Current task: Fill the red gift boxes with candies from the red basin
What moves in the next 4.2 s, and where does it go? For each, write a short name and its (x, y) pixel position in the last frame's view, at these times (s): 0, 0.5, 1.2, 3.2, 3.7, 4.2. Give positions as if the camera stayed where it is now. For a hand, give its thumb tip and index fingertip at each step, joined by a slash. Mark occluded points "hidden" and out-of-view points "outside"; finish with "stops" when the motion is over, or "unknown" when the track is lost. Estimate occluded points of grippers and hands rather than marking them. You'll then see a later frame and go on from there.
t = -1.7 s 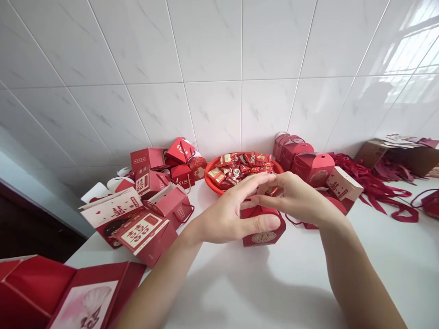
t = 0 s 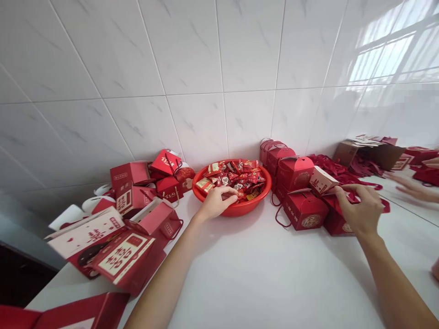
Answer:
red gift box with gold emblem and cord handles: (340, 218) (349, 220) stops
red gift box with pink illustrated front: (82, 314) (82, 314) (82, 314) outside (170, 302) (250, 238)
left hand: (238, 197)/(239, 196) (237, 198)/(239, 196) (238, 199)/(239, 196) (136, 295)/(106, 310) unknown
right hand: (337, 186)/(341, 190) (330, 184)/(335, 186) (233, 286)/(236, 297) (235, 283)/(238, 296) (237, 276)/(236, 286) (281, 231)/(257, 223)

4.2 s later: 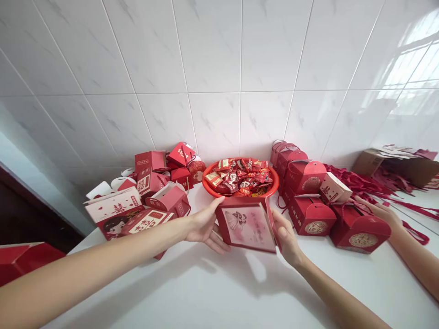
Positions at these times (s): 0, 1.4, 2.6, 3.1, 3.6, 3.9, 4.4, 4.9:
red gift box with pink illustrated front: (247, 226) (266, 230) (243, 225) (245, 232) stops
left hand: (230, 193)/(239, 225) (268, 202)/(268, 205) (238, 190)/(243, 183) (239, 202)/(242, 197) unknown
right hand: (279, 227)/(258, 219) (283, 201)/(284, 212) (269, 208)/(261, 216) (267, 209)/(262, 218) (270, 202)/(267, 209) (255, 178)/(257, 181) (246, 179)/(248, 172) (254, 171)/(256, 168)

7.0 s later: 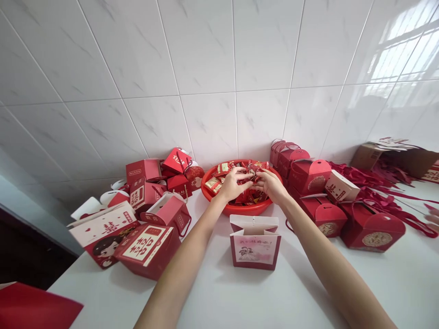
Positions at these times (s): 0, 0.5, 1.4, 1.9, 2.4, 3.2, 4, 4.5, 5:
left hand: (252, 182)/(254, 175) (252, 205)/(255, 204) (250, 209)/(253, 213) (255, 209)/(260, 210) (258, 208)/(264, 201) (251, 187)/(254, 178) (258, 203)/(265, 197) unknown
right hand: (253, 173)/(256, 172) (264, 165)/(266, 167) stops

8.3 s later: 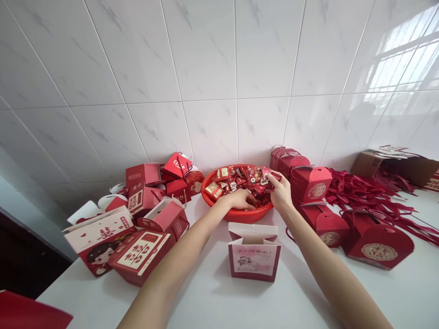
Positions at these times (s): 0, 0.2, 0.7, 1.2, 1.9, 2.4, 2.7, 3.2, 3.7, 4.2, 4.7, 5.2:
left hand: (255, 209)/(258, 207) (252, 210)/(255, 207) (256, 211)/(261, 207) (258, 208)/(255, 209) (251, 176)/(249, 180) unknown
right hand: (267, 173)/(270, 171) (268, 174)/(270, 172) (267, 174)/(269, 172) (267, 174)/(269, 172) (270, 173)/(273, 172) (268, 173)/(271, 172) (266, 175)/(269, 173) (263, 175)/(265, 174) (262, 175)/(264, 174) (261, 176)/(263, 174) (259, 178)/(262, 176) (258, 177)/(260, 176)

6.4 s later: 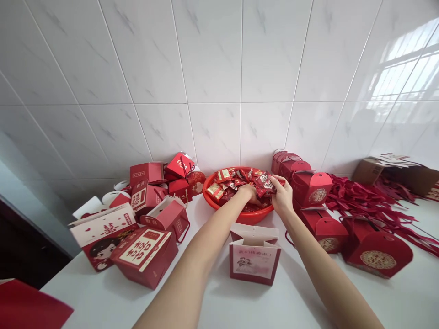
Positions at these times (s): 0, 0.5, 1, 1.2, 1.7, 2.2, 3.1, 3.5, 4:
red wrapped candy: hidden hidden hidden hidden (248, 176) (242, 171) (237, 171) (241, 177) (241, 178)

